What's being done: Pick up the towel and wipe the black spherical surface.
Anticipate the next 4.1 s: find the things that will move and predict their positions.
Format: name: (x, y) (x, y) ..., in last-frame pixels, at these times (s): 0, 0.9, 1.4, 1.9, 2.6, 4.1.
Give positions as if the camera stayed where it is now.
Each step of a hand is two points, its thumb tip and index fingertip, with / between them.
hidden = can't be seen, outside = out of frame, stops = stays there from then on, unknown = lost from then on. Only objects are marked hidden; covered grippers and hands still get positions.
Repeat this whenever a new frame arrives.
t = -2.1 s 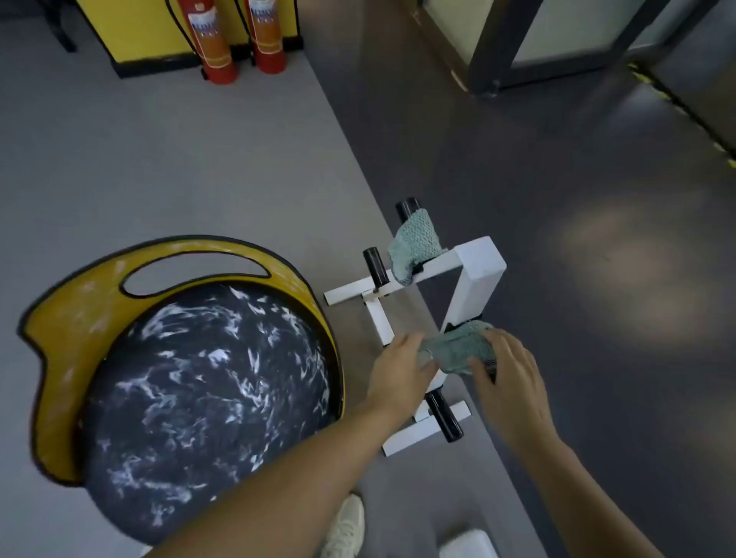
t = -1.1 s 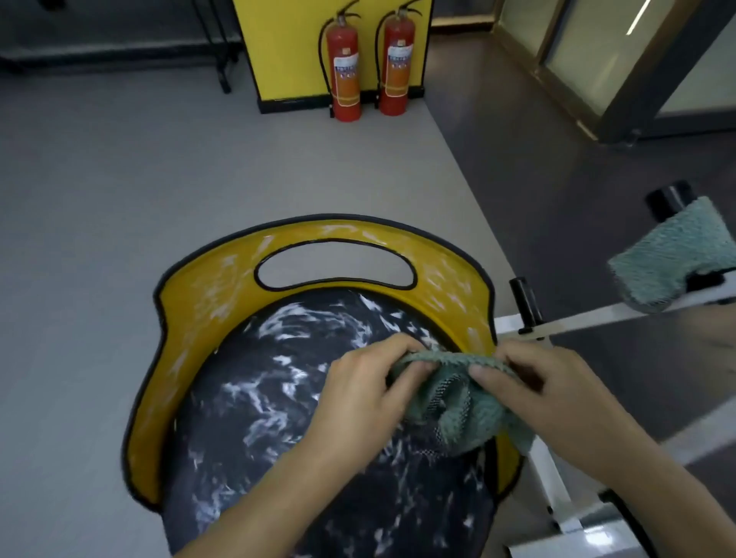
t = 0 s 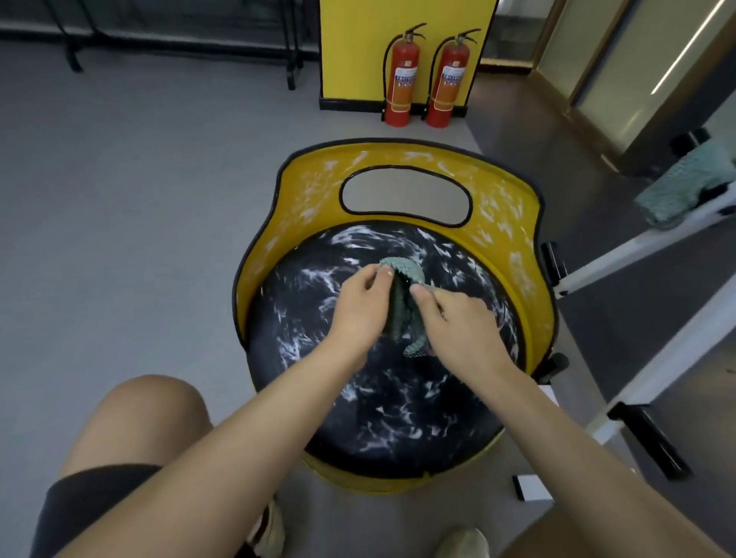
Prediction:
green towel: (405, 299) (431, 377) (407, 427) (396, 441) (373, 430) (369, 435)
left hand: (388, 263)/(403, 285) (372, 364)/(372, 346) (350, 446)/(340, 388) (349, 437)/(337, 377) (335, 432)/(314, 370) (304, 410)/(287, 352)
right hand: (415, 284)/(416, 318) (435, 368)/(440, 355) (398, 465)/(397, 423) (395, 483)/(390, 438) (347, 488)/(362, 426) (342, 518)/(360, 437)

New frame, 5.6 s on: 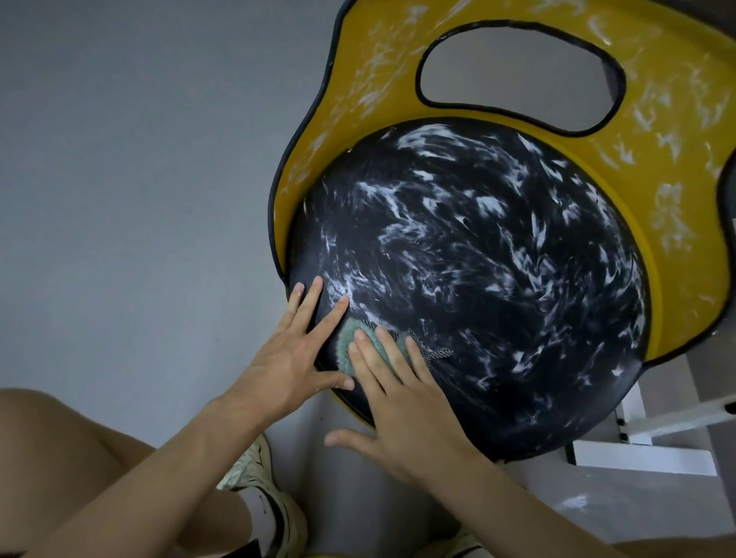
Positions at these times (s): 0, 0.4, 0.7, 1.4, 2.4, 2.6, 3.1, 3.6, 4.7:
green towel: (370, 349) (372, 334) (399, 364) (383, 360) (384, 363) (365, 334) (358, 311) (349, 299) (344, 307)
left hand: (357, 381)/(346, 293) (358, 380)/(345, 292) (358, 381)/(347, 291) (360, 380)/(345, 288) (345, 378)/(328, 277) (345, 376)/(329, 276) (343, 367)/(306, 271) (339, 351)/(300, 276) (337, 366)/(302, 273)
right hand: (329, 430)/(360, 346) (328, 409)/(361, 331) (360, 443)/(389, 362) (347, 438)/(373, 361) (353, 449)/(374, 362) (330, 411)/(356, 330) (316, 377)/(347, 303) (321, 347)/(338, 285) (344, 351)/(341, 303)

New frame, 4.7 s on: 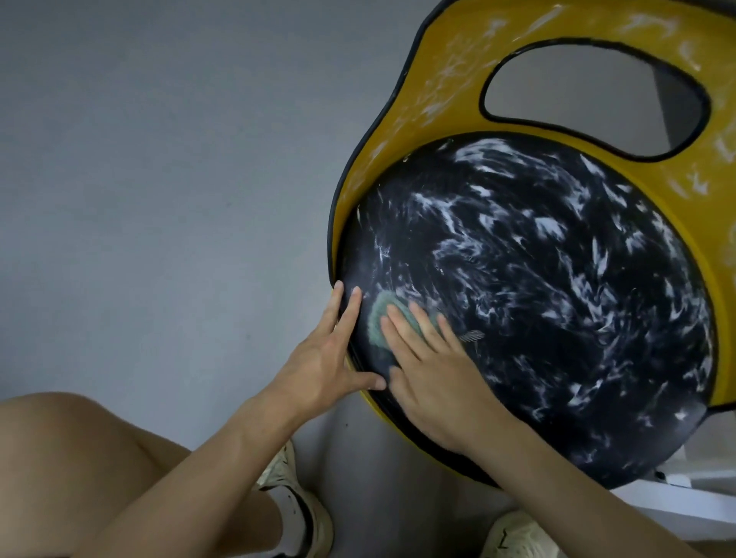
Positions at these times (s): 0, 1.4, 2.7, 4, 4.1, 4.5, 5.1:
green towel: (398, 321) (401, 292) (435, 349) (397, 281) (403, 340) (391, 297) (431, 356)
right hand: (397, 367)/(393, 317) (387, 324)/(393, 280) (399, 404)/(422, 339) (371, 316)/(385, 271) (380, 383)/(389, 329) (376, 336)/(380, 289) (400, 407)/(414, 353)

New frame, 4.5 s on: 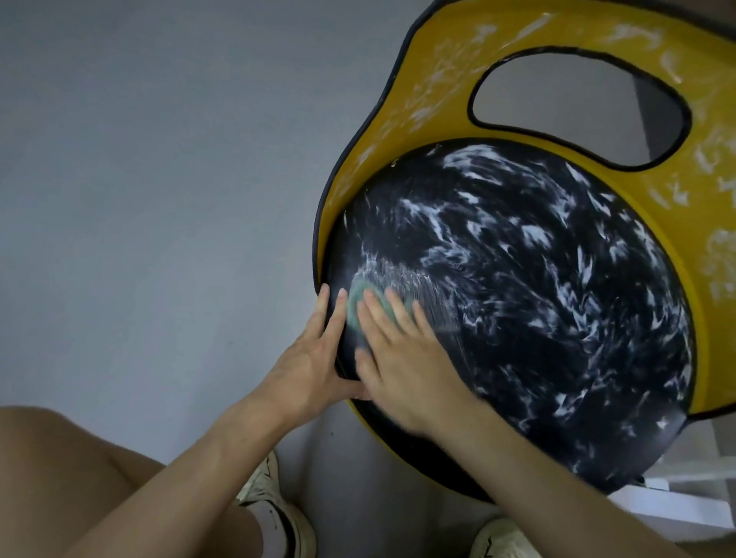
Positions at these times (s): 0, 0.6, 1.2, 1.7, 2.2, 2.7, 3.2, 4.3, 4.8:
green towel: (376, 307) (416, 368) (429, 372) (440, 353) (424, 332) (418, 299) (422, 286) (445, 283) (450, 267)
left hand: (373, 389)/(340, 285) (374, 390)/(342, 284) (391, 374)/(343, 282) (388, 398)/(359, 289) (392, 392)/(362, 287) (393, 391)/(363, 286) (393, 390)/(363, 286) (410, 381)/(383, 288) (418, 383)/(390, 288)
right hand: (361, 348)/(365, 299) (384, 421)/(399, 365) (408, 423)/(416, 373) (397, 421)/(423, 347) (393, 384)/(411, 322) (379, 355)/(406, 293) (385, 334)/(409, 278) (401, 329)/(434, 276) (419, 295)/(441, 258)

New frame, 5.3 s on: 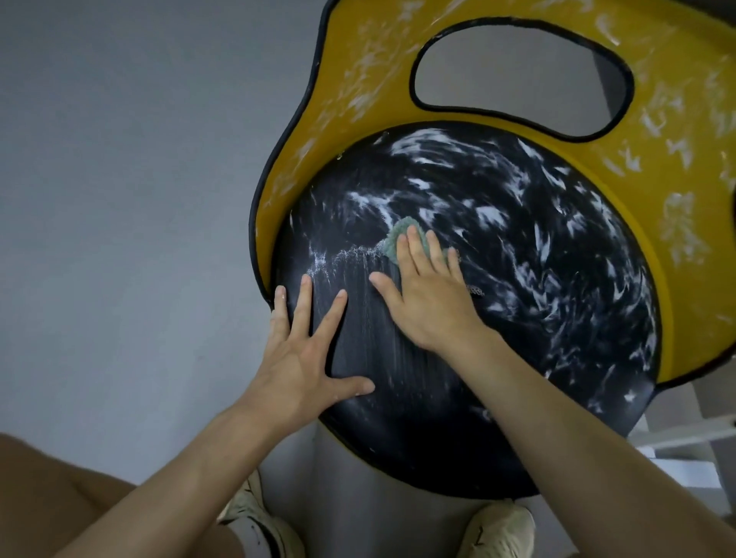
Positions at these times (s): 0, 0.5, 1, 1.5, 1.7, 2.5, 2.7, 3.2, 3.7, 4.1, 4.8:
green towel: (411, 244) (415, 251) (407, 305) (406, 323) (402, 223) (414, 352) (407, 276) (420, 351) (427, 359) (424, 275) (438, 367)
left hand: (375, 383)/(341, 288) (378, 382)/(343, 286) (381, 382)/(343, 286) (379, 379)/(344, 286) (379, 378)/(342, 285) (380, 378)/(345, 283) (379, 378)/(344, 284) (393, 371)/(364, 277) (400, 371)/(374, 273) (400, 369)/(375, 272) (406, 368)/(382, 275)
right hand: (379, 272)/(407, 233) (376, 281)/(408, 236) (367, 352)/(398, 292) (371, 375)/(394, 314) (368, 251)/(395, 212) (371, 423)/(400, 357) (368, 316)/(402, 258) (382, 408)/(407, 344) (384, 429)/(412, 364) (382, 320)/(412, 265) (389, 428)/(423, 361)

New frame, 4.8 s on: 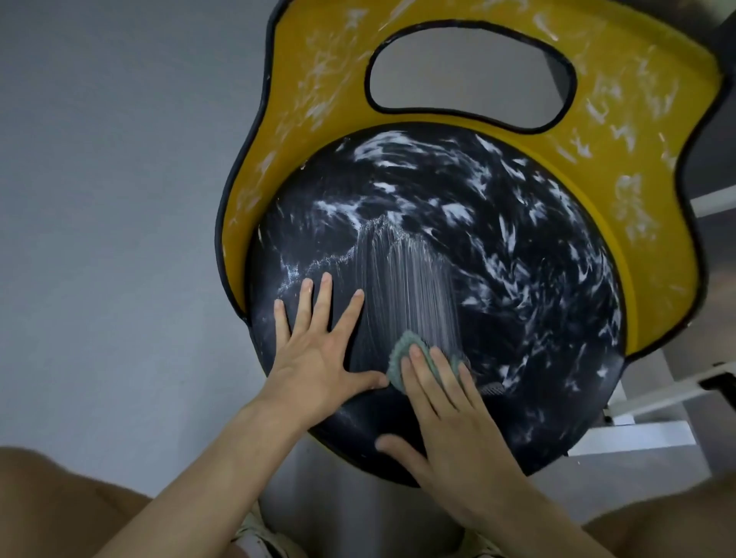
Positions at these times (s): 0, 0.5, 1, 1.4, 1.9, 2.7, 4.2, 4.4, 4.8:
green towel: (421, 365) (411, 320) (418, 284) (411, 233) (400, 233) (442, 368) (444, 389) (435, 332) (433, 302)
right hand: (379, 432)/(406, 361) (373, 380)/(398, 312) (387, 332)/(408, 279) (382, 268)/(404, 225) (374, 268)/(393, 226) (401, 498)/(424, 380) (399, 493)/(427, 405) (396, 404)/(423, 321) (391, 378)/(419, 303)

